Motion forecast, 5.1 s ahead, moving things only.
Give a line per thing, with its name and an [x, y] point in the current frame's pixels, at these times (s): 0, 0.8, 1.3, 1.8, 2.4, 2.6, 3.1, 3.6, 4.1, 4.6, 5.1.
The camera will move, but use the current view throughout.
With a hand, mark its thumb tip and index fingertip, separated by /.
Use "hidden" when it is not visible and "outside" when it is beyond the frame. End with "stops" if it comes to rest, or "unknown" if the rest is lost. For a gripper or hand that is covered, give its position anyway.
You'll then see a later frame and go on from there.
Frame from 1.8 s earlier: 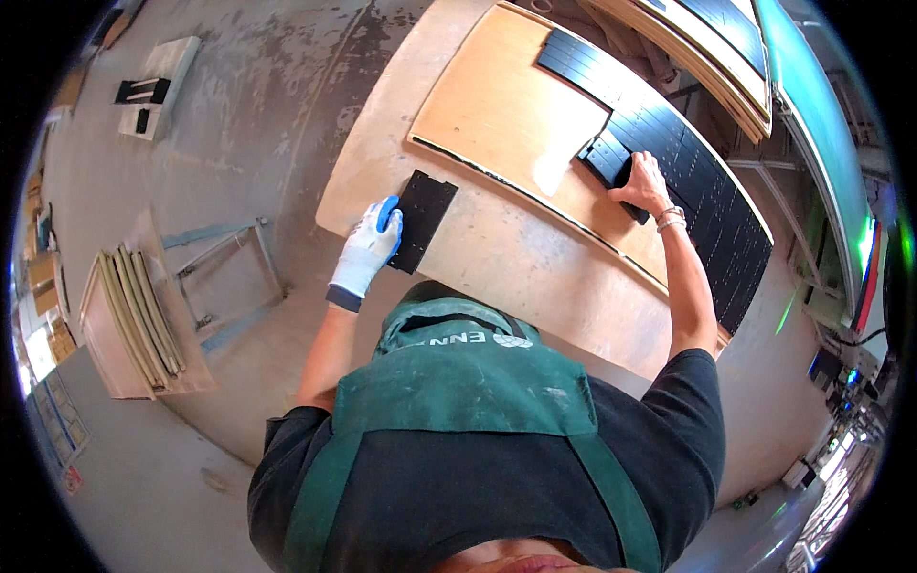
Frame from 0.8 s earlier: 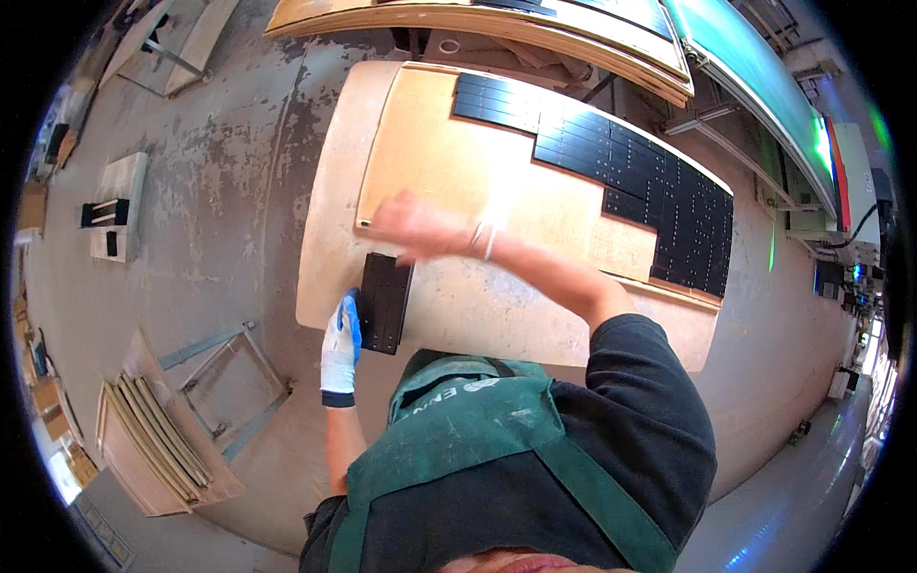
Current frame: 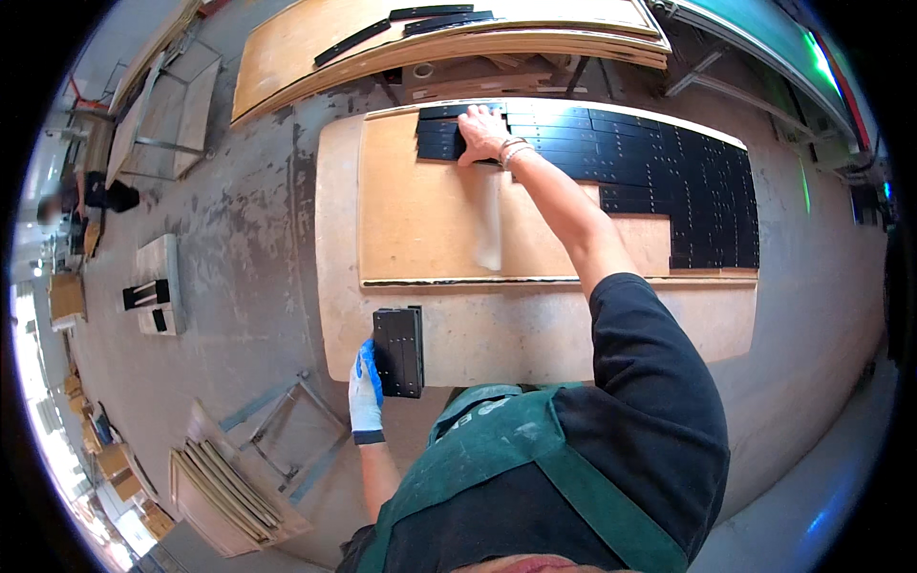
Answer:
bunch of black strips: [461, 142] [549, 152] [550, 159] [443, 281] [396, 358] stops
bunch of black strips: hidden hidden hidden [548, 126] [548, 126] [548, 126] [548, 126] [541, 122] [564, 158] [634, 192] [628, 198]
left hand: [364, 354]/[370, 343] [364, 355]/[369, 344] [381, 360]/[374, 344] [362, 355]/[370, 344] [370, 371]/[364, 355] [368, 363]/[365, 349] [368, 367]/[365, 355] [365, 369]/[361, 357] [363, 367]/[361, 359] [363, 374]/[358, 358] [366, 367]/[366, 355]
right hand: [465, 165]/[467, 128] [566, 174]/[559, 137] [564, 176]/[557, 136] [474, 284]/[442, 256] [420, 350]/[384, 355] [417, 350]/[383, 352] [552, 177]/[544, 154] [547, 148]/[540, 110] [573, 181]/[572, 146] [645, 210]/[634, 173] [631, 217]/[627, 181]

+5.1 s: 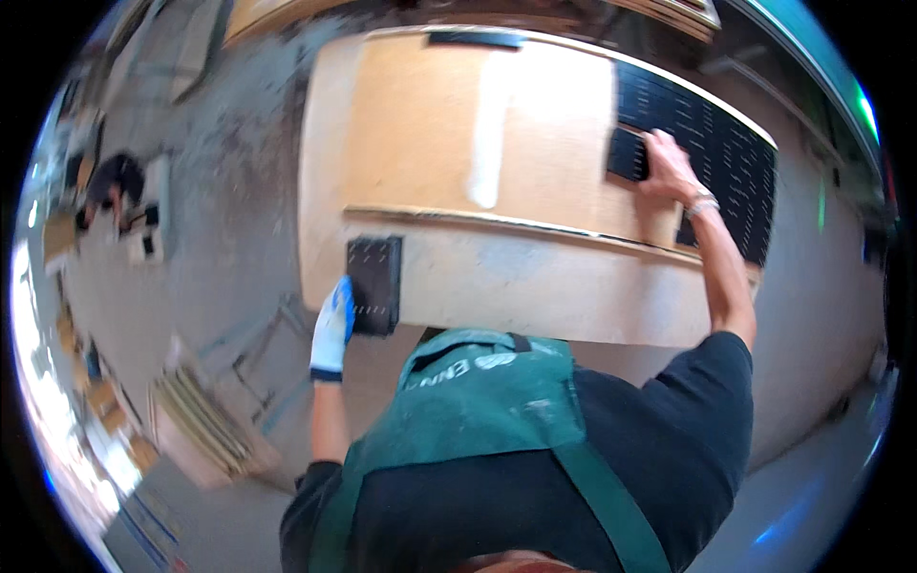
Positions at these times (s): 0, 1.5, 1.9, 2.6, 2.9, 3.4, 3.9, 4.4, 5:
bunch of black strips: [645, 162] [367, 289] stops
bunch of black strips: [652, 110] [648, 115] [648, 125] [603, 146] stops
single black strip: [474, 39] [474, 39] [474, 39] [474, 39] [474, 39] [536, 83] [646, 100] [638, 109] hidden
pair of black strips: [652, 80] [652, 80] [652, 80] [652, 80] [652, 80] [652, 80] [652, 80] [643, 89] [614, 134]
left hand: [342, 295]/[344, 283] [332, 301]/[340, 299] [337, 299]/[345, 301] [335, 307]/[339, 302] [338, 310]/[340, 301] [338, 311]/[337, 306] [335, 302]/[336, 304] [336, 302]/[339, 306] [335, 298]/[339, 295]
right hand: [644, 182]/[647, 144] [642, 136]/[644, 97] [644, 147]/[644, 107] [604, 168]/[603, 126] [524, 77]/[530, 59] [528, 89]/[528, 83] [646, 101]/[646, 100] [636, 112]/[632, 78] [612, 165]/[607, 128]

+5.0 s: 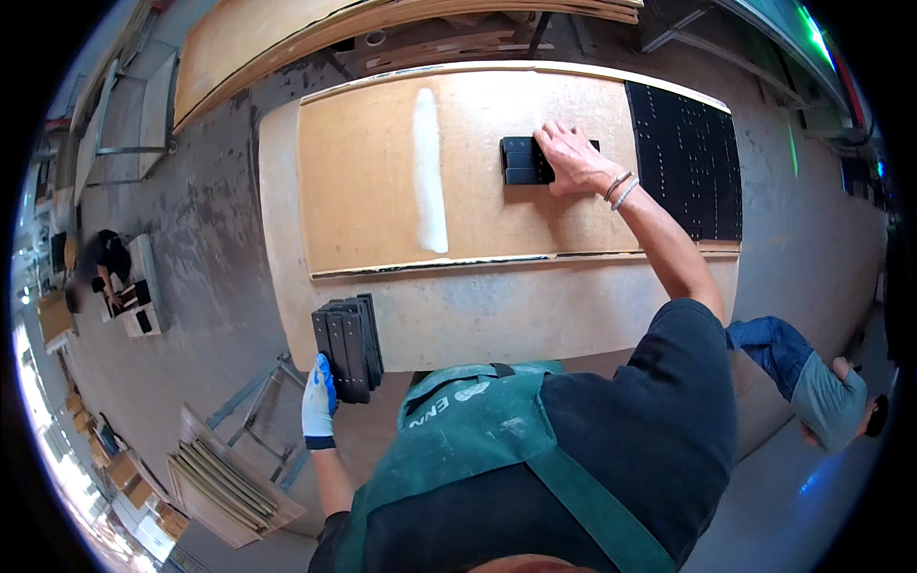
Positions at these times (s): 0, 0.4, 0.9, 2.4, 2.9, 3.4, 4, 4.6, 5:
bunch of black strips: [550, 165] [549, 162] [400, 290] [339, 356] stops
pair of black strips: [549, 152] [543, 154] [368, 309] hidden hidden hidden hidden hidden hidden
bunch of black strips: hidden hidden hidden [677, 237] [678, 233] [681, 227] [679, 188] [567, 250] [424, 342]
left hand: [321, 361]/[325, 355] [324, 362]/[328, 353] [320, 354]/[328, 336] [310, 341]/[322, 326] [293, 388]/[275, 375] [374, 380]/[340, 363] [414, 372]/[377, 353] [321, 386]/[291, 375] [332, 350]/[328, 341]
right hand: [559, 179]/[546, 142] [558, 184]/[539, 132] [419, 290]/[364, 286] [427, 317]/[430, 293] [670, 232]/[668, 197] [668, 234]/[665, 210] [672, 201]/[667, 167] [577, 254]/[547, 231] [440, 338]/[414, 343]

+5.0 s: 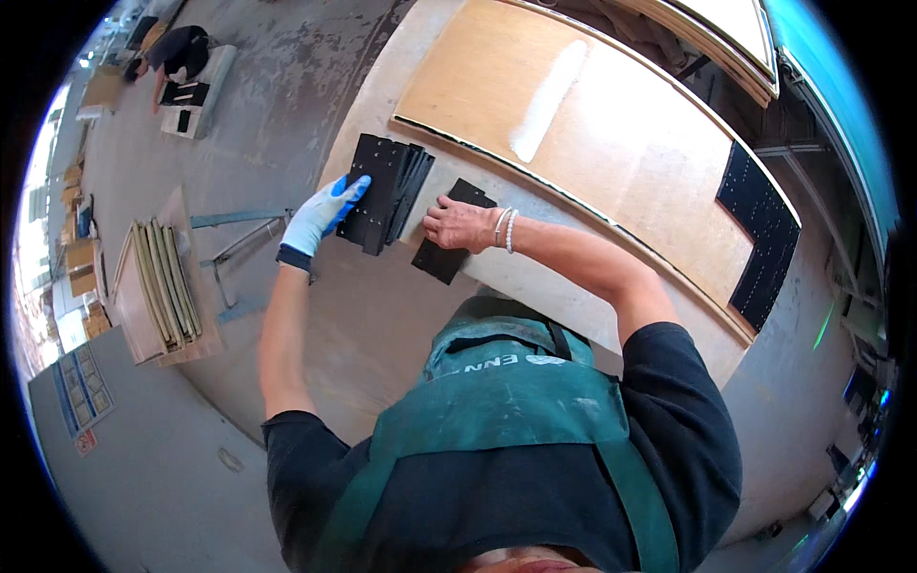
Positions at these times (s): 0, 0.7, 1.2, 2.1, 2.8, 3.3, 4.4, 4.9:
bunch of black strips: [454, 231] [430, 213] [430, 213] [430, 213] [430, 213] [430, 213] hidden hidden
bunch of black strips: [738, 195] [738, 195] [743, 205] [748, 173] [738, 181] [690, 186] [427, 210] [433, 212]
left hand: [370, 180]/[365, 180] [346, 185]/[353, 181] [327, 192]/[309, 172] [432, 209]/[405, 172] [397, 250]/[371, 219] [320, 213]/[300, 192] [332, 183]/[343, 171] [464, 190]/[471, 167]
right hand: [466, 241]/[441, 231] [575, 183]/[577, 173] [727, 222]/[744, 190] [744, 192]/[751, 164] [737, 196]/[744, 165] [688, 207]/[692, 167] [449, 232]/[431, 218] [738, 316]/[751, 289]

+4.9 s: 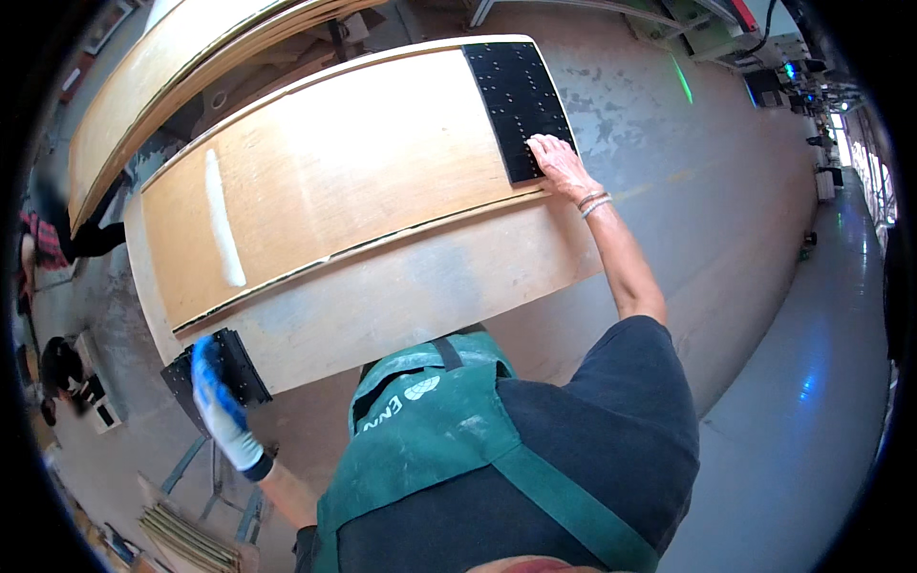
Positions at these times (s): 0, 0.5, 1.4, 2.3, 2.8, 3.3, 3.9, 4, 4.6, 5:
bunch of black strips: [539, 159] [542, 159] [532, 121] [530, 128] [418, 179] [239, 370] [223, 373] [226, 371] [231, 358] [231, 358]
left hand: [205, 371]/[204, 344] [340, 309]/[338, 293] [354, 295]/[348, 281] [360, 291]/[354, 277] [199, 386]/[169, 384] [198, 395]/[190, 384] [192, 399]/[190, 386] [191, 405]/[191, 393] [207, 369]/[194, 356] [262, 314]/[249, 297]
right hand: [547, 176]/[531, 144] [541, 178]/[532, 144] [541, 144]/[523, 108] [537, 146]/[525, 117] [444, 189]/[405, 163] [250, 358]/[230, 375] [245, 372]/[236, 372] [247, 373]/[235, 372] [495, 112]/[511, 78] [525, 114]/[512, 84]

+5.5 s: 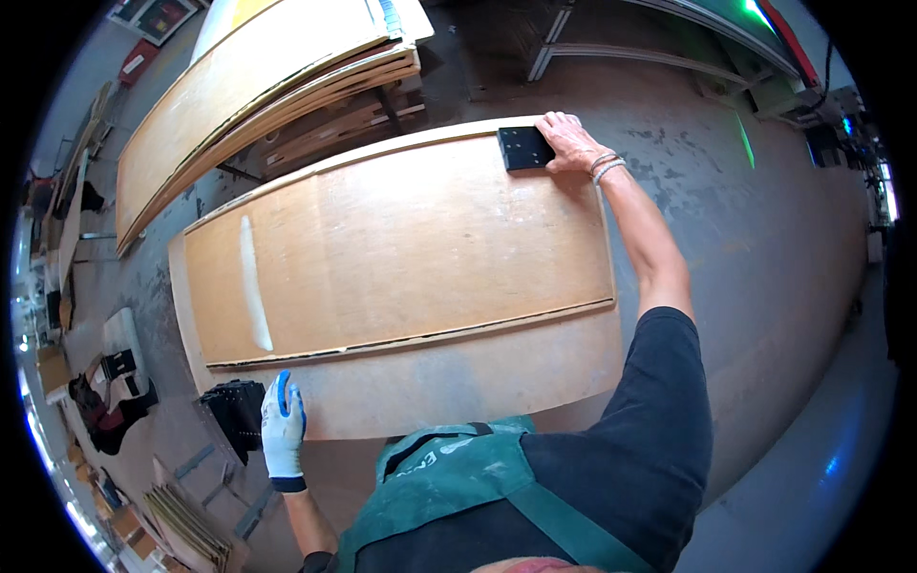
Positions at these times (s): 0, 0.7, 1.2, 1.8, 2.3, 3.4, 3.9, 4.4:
bunch of black strips: [537, 146] [521, 194] [255, 421] stops
large wooden tray: [244, 83] [244, 83] [244, 83] [244, 83] [244, 83] [198, 96] [205, 99] [205, 99]
left hand: [294, 395]/[287, 379] [241, 425]/[224, 414] [218, 427]/[208, 413] [219, 423]/[223, 415] [229, 430]/[231, 419] [225, 441]/[226, 435] [245, 458]/[240, 442] [243, 453]/[236, 438]
right hand: [553, 160]/[540, 126] [522, 209]/[515, 171] [267, 412]/[244, 421] [255, 424]/[248, 426] [251, 395]/[232, 385] [289, 90]/[292, 50] [384, 38]/[372, 31] [380, 37]/[366, 26]

